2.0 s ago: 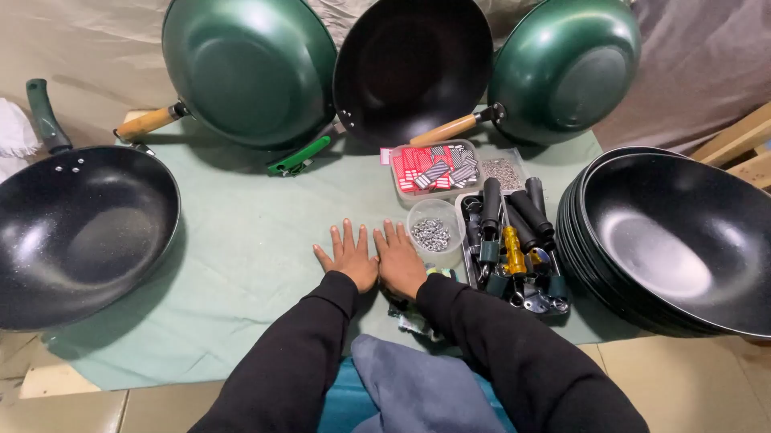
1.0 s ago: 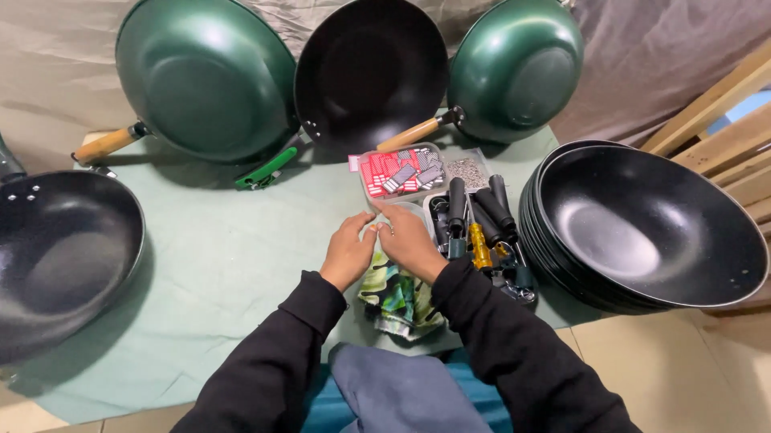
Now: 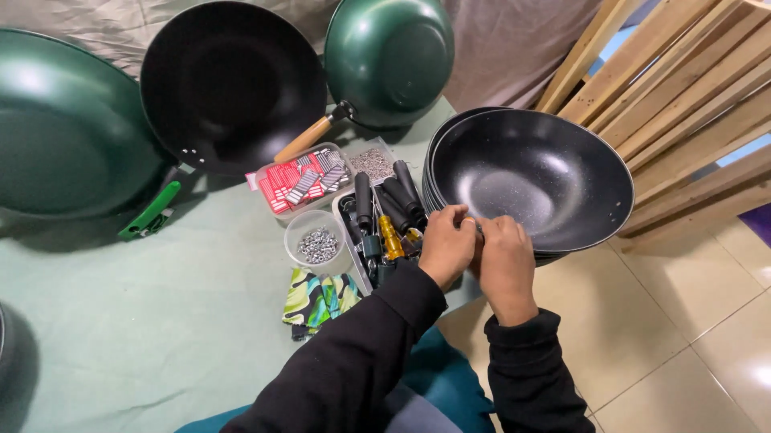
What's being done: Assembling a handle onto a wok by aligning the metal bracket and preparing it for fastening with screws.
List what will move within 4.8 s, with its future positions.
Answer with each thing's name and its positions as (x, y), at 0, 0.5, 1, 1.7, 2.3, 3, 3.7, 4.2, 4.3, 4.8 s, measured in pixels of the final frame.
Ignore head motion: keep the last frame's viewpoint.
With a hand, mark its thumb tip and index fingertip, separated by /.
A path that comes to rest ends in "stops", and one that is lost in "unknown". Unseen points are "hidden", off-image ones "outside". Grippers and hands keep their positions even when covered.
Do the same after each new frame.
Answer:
black wok without handle: (531, 180) (524, 182) (522, 182) (517, 177) (492, 141) (298, 191) (190, 293) (194, 298) (194, 298) (202, 298)
left hand: (469, 220)/(468, 211) (472, 217)/(449, 200) (459, 206)/(437, 198) (460, 213)/(430, 189) (416, 211)/(384, 180) (265, 299)/(226, 274) (196, 381)/(174, 388) (219, 381)/(162, 415) (219, 383)/(156, 416) (148, 386)/(110, 372)
right hand: (480, 236)/(479, 223) (475, 235)/(473, 230) (490, 225)/(484, 217) (518, 233)/(605, 241) (532, 215)/(545, 208) (382, 252)/(383, 221) (285, 299)/(276, 275) (274, 309)/(277, 271) (271, 312)/(279, 270) (296, 277)/(303, 285)

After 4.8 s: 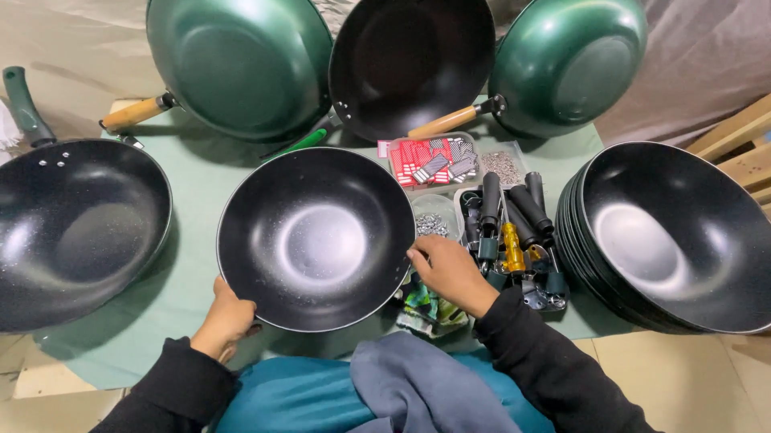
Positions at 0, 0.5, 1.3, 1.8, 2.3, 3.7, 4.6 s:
left hand: (255, 301)/(226, 276) (235, 268)/(223, 266) (240, 277)/(225, 269) (301, 201)/(289, 174) (467, 206)/(468, 197) (474, 234)/(475, 220) (408, 196)/(413, 196)
right hand: (410, 251)/(410, 259) (408, 286)/(412, 284) (337, 257)/(338, 253) (469, 196)/(467, 194) (473, 196)/(472, 198) (496, 211)/(486, 212) (458, 180)/(451, 187)

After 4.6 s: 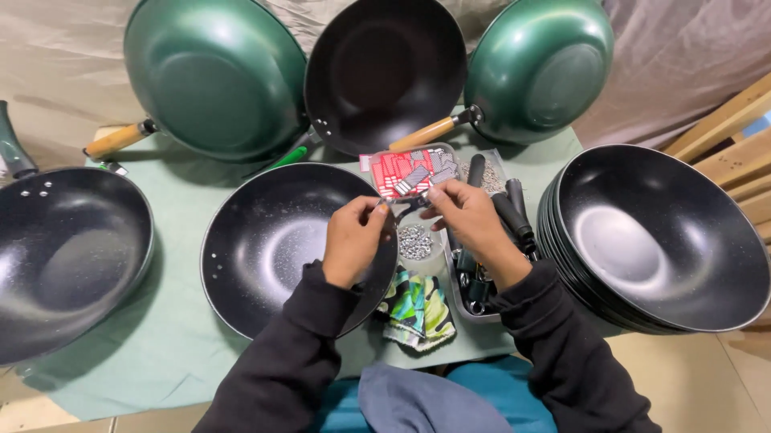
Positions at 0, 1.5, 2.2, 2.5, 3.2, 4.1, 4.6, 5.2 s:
metal handle bracket: (412, 206) (334, 236) (323, 236) (316, 236) (318, 236) (299, 242) (303, 237) (297, 230)
left hand: (383, 208)/(389, 207) (328, 246)/(332, 237) (318, 241)/(322, 235) (315, 237)/(318, 232) (316, 239)/(320, 221) (298, 223)/(298, 241) (306, 226)/(307, 239) (301, 233)/(299, 210)
right hand: (430, 190)/(425, 197) (331, 237)/(325, 211) (337, 237)/(334, 229) (329, 245)/(326, 237) (335, 236)/(325, 235) (319, 258)/(314, 254) (325, 248)/(323, 246) (337, 233)/(321, 210)

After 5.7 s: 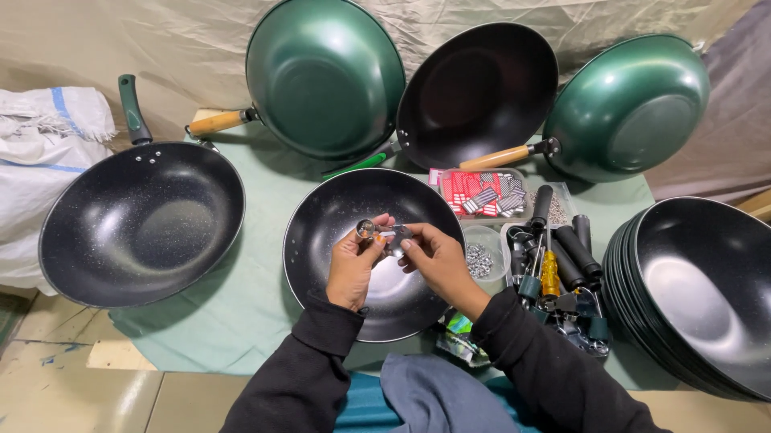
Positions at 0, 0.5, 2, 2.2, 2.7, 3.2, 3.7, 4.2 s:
metal handle bracket: (383, 235) (385, 233) (363, 239) (331, 232) (264, 235) (259, 238) (260, 241) (263, 244)
left hand: (386, 235)/(385, 214) (392, 243)/(383, 214) (376, 248)/(369, 228) (342, 235)/(335, 223) (270, 241)/(263, 230) (264, 239)/(255, 235) (268, 231)/(264, 241) (278, 231)/(273, 241)
right hand: (405, 242)/(400, 230) (410, 238)/(404, 226) (389, 244)/(379, 232) (387, 247)/(379, 228) (384, 253)/(372, 250) (381, 259)/(369, 256) (380, 262)/(368, 260) (357, 320)/(354, 313)

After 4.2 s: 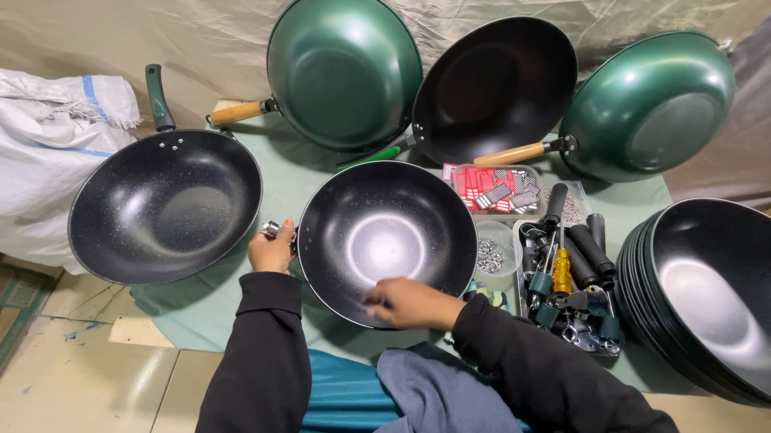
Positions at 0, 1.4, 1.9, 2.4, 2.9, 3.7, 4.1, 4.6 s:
left hand: (293, 221)/(288, 231) (312, 234)/(297, 235) stops
right hand: (368, 310)/(365, 302) (466, 205)/(460, 201) (489, 246)/(485, 245) stops

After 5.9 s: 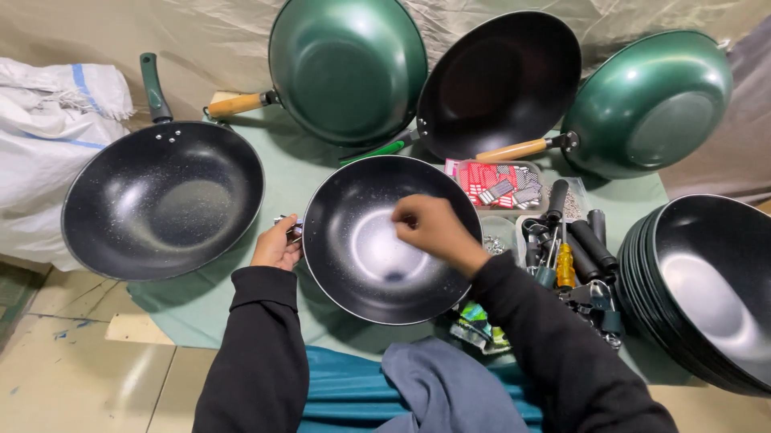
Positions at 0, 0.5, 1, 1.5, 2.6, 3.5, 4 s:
small silver screws: hidden hidden (331, 217) (320, 228) (315, 223) stops
right hand: (399, 227)/(392, 221) (296, 241)/(289, 240) (332, 219)/(328, 213) (320, 220)/(317, 215) (317, 221)/(317, 220) (312, 222)/(315, 219) (320, 219)/(319, 216)

